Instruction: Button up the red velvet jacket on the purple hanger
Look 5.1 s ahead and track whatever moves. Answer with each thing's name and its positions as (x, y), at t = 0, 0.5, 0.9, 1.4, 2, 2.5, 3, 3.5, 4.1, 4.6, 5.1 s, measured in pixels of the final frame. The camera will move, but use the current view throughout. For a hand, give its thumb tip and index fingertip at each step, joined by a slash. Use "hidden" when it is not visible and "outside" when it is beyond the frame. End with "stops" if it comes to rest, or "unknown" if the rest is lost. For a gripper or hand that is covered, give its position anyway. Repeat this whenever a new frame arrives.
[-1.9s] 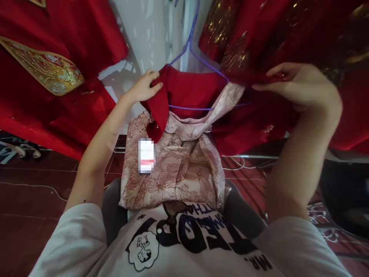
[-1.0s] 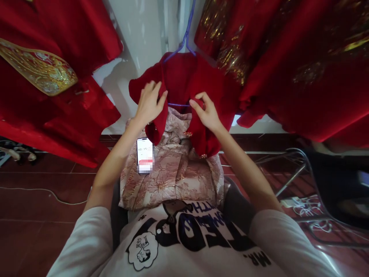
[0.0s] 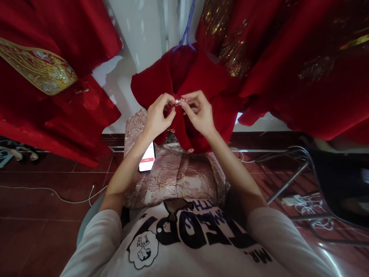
left hand: (173, 109)/(175, 105) (172, 110)/(176, 103) (175, 107)/(177, 105) (177, 109)/(179, 109) (176, 112)/(180, 110) (177, 113)/(182, 112) (171, 122)/(171, 122) (168, 119)/(167, 121) (167, 120)/(166, 119) (155, 120)/(156, 116) (159, 121)/(160, 114)
right hand: (180, 102)/(179, 94) (180, 101)/(179, 91) (180, 102)/(179, 97) (177, 104)/(178, 97) (195, 113)/(200, 102) (183, 123)/(189, 112) (178, 125)/(182, 121) (166, 131)/(173, 122) (166, 132)/(170, 129) (171, 124)/(167, 125) (168, 130)/(160, 118)

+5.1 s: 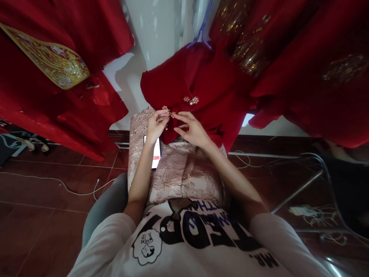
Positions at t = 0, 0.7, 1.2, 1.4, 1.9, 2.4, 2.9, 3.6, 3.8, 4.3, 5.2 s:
left hand: (167, 119)/(169, 112) (167, 116)/(168, 114) (165, 125)/(165, 122) (166, 132)/(166, 125) (171, 134)/(168, 125) (170, 135)/(168, 127) (165, 141)/(169, 135) (169, 135)/(170, 135) (169, 134)/(171, 134) (170, 134)/(171, 134) (166, 134)/(168, 132)
right hand: (176, 129)/(169, 115) (170, 132)/(167, 114) (184, 127)/(179, 124) (189, 134)/(186, 131) (187, 134)/(190, 132) (178, 134)/(177, 135) (180, 135)/(173, 137) (176, 137)/(173, 137) (176, 136)/(172, 136) (175, 136)/(173, 136) (179, 134)/(174, 133)

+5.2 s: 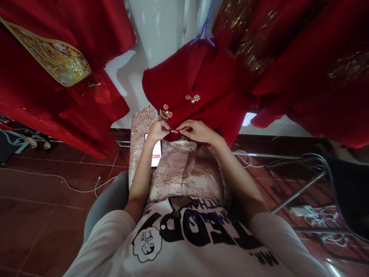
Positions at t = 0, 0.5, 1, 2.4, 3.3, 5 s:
left hand: (167, 133)/(169, 131) (171, 134)/(171, 134) (170, 130)/(173, 130) (169, 108)/(170, 111) (193, 100)/(194, 95) unknown
right hand: (180, 132)/(175, 132) (184, 127)/(178, 127) (185, 125)/(179, 126) (188, 124)/(182, 124) (195, 122)/(191, 123) unknown

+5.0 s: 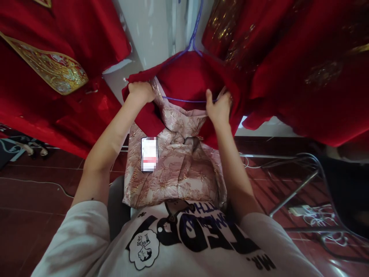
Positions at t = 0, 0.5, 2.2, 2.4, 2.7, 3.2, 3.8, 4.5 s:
red velvet jacket: hidden (187, 94) (186, 109) stops

